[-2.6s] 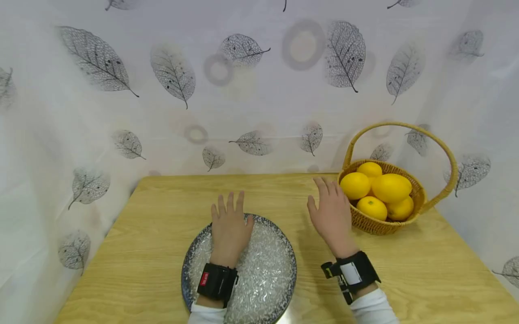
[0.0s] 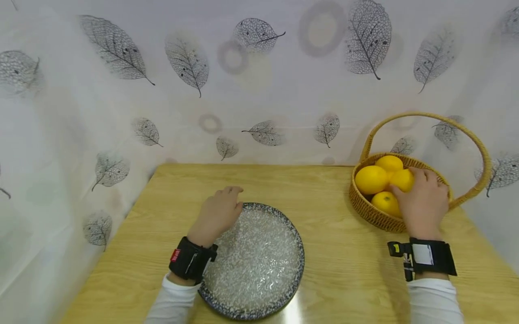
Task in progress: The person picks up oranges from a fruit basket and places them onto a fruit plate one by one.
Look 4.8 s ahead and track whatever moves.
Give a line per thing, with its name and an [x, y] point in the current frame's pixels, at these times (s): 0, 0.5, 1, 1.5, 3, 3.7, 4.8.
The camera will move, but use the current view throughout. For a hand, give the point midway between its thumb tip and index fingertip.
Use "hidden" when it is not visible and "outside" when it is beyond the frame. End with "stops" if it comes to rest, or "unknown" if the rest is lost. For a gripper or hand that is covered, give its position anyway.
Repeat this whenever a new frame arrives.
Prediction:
round speckled plate with blue rim: [249, 261] [249, 261] [249, 261] [248, 260] [276, 253] [292, 249] [293, 248]
left hand: [241, 197] [206, 223] [209, 229] [211, 231] [239, 223] [253, 220] [253, 219]

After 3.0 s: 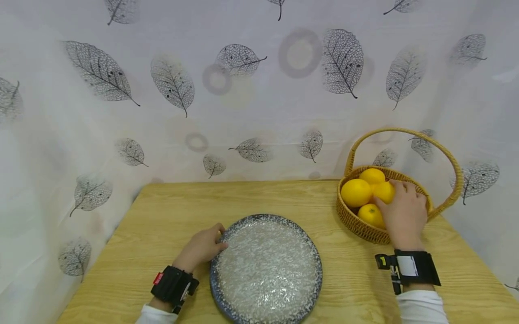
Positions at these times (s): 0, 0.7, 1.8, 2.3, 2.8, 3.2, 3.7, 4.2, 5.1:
round speckled plate with blue rim: [266, 270] [282, 266] stops
left hand: [227, 241] [242, 236] [241, 236] [242, 235] [244, 235] [244, 237] stops

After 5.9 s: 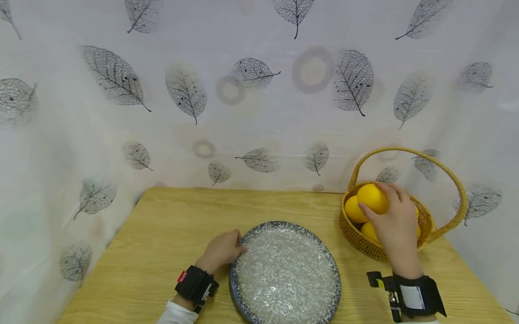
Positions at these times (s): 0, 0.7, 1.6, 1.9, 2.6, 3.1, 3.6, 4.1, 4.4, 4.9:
oval yellow orange: [376, 199] [301, 212] [276, 230] [273, 234] stops
right hand: [369, 196] [292, 211] [267, 231] [264, 234] [265, 233] stops

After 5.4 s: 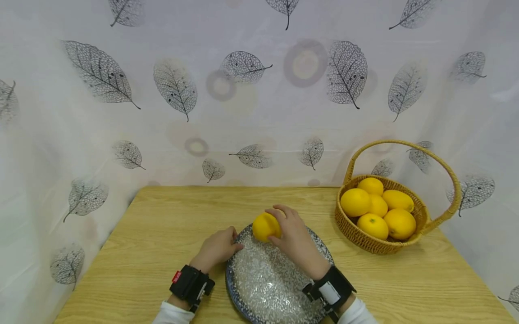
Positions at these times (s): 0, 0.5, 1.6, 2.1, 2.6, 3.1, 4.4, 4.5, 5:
right hand: [267, 225] [286, 210] [340, 190] [348, 195] stops

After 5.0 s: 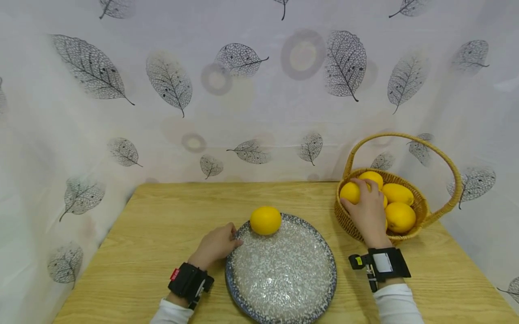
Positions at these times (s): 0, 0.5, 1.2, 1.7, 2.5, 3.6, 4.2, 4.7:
oval yellow orange: [354, 193] [353, 191] [351, 189] [349, 189] [328, 195] [303, 210] [299, 215] [297, 218]
right hand: [347, 190] [347, 188] [344, 186] [342, 186] [320, 193] [296, 209] [294, 215] [291, 217]

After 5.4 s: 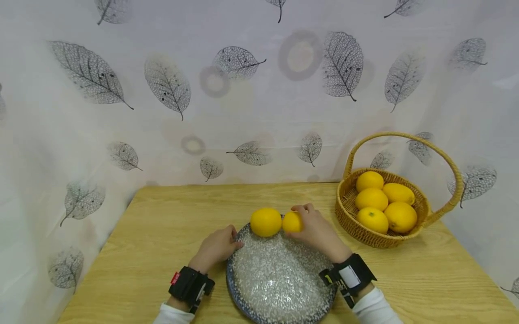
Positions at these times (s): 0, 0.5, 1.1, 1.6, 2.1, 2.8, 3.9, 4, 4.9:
right hand: [288, 222] [289, 223] [289, 224] [288, 224] [290, 217] [318, 198] [373, 190] [377, 191] [393, 202]

